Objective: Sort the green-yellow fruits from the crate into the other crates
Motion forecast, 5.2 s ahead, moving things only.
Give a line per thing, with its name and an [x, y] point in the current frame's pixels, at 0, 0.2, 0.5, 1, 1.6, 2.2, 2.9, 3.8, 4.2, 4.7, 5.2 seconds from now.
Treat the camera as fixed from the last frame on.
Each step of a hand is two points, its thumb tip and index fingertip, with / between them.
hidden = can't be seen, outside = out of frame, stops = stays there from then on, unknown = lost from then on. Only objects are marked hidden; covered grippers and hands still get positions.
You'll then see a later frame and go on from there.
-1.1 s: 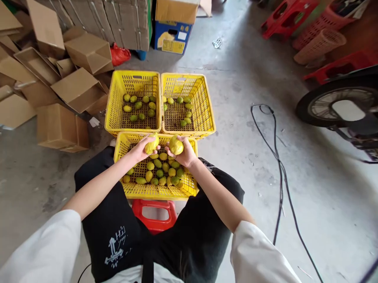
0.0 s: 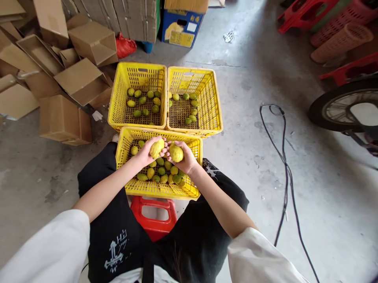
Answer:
yellow-green ridged fruit: [157, 148] [160, 141] [155, 139] [154, 140] [149, 144] [153, 144] [154, 142] [153, 139] [152, 144] [155, 139] [152, 143]
yellow-green round fruit: [176, 153] [178, 147] [188, 144] [178, 140] [180, 143] [184, 139] [180, 140] [176, 138] [180, 141] [177, 139] [179, 142]
left hand: [164, 135]/[163, 140] [157, 130]/[164, 134] [158, 128]/[159, 132] [152, 129]/[157, 130] [153, 133]/[154, 134] [157, 134]/[157, 134] [156, 134]/[156, 135] [149, 133]/[156, 131] [153, 134]/[154, 135] [150, 136]/[157, 131] [153, 134]/[159, 134]
right hand: [173, 140]/[169, 143] [184, 136]/[176, 138] [188, 133]/[184, 136] [184, 131]/[178, 131] [178, 134]/[177, 133] [184, 130]/[185, 130] [181, 130]/[179, 131] [184, 134]/[180, 130] [180, 134]/[178, 132] [183, 133]/[178, 132] [179, 132]/[175, 134]

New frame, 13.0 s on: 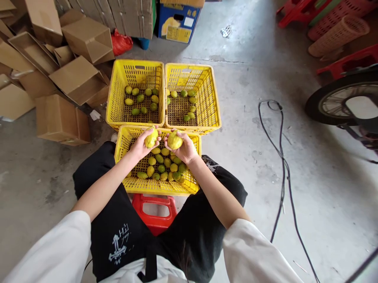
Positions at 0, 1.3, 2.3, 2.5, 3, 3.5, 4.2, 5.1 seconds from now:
left hand: [154, 127]/[156, 127] [153, 125]/[155, 123] [154, 125]/[154, 124] [149, 123]/[156, 121] [151, 123]/[153, 126] [147, 126]/[154, 121] [154, 123]/[156, 126] [147, 124]/[157, 122]
right hand: [175, 132]/[174, 131] [180, 129]/[173, 127] [174, 130]/[173, 130] [175, 129]/[172, 130] [178, 128]/[173, 128] stops

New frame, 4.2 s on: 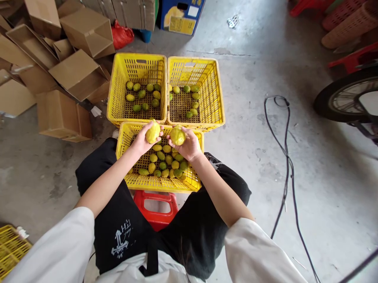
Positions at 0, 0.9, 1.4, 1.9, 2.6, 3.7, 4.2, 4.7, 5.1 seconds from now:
yellow-green ridged fruit: [153, 132] [154, 132] [154, 133] [156, 130] [154, 129] [151, 133] [145, 137] [145, 133] [154, 152]
yellow-green round fruit: [178, 136] [175, 134] [177, 135] [177, 133] [177, 133] [175, 132] [167, 172] [147, 90] [149, 101]
left hand: [155, 119]/[157, 122] [148, 120]/[158, 118] [158, 123]/[155, 121] [151, 121]/[159, 117] [148, 118]/[157, 116] [152, 123]/[151, 124] [139, 129]/[143, 129] [133, 128]/[138, 125] [154, 148]/[155, 148]
right hand: [180, 127]/[176, 126] [182, 125]/[175, 126] [176, 129]/[175, 127] [183, 126]/[177, 124] [183, 123]/[177, 125] [178, 127]/[177, 126] [165, 167]/[166, 167] [158, 113]/[158, 110] [182, 147]/[184, 144]

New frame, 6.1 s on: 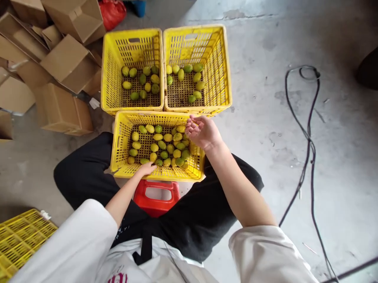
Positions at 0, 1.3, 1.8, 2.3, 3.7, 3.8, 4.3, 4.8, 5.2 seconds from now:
yellow oval fruit: [153, 157] [153, 157] [155, 158] [152, 151] [149, 111] [152, 109] [151, 114] [145, 111] [151, 110]
green oval fruit: hidden hidden [169, 150] [169, 149] [176, 110] [180, 107] [178, 118] [178, 113] [177, 109]
right hand: [192, 119]/[193, 114] [158, 136]/[159, 130] [157, 139]/[163, 138] [166, 142]/[168, 149] [184, 93]/[174, 99] [186, 89]/[177, 98] [178, 99]/[173, 108] [179, 97]/[176, 102] [185, 93]/[174, 97]

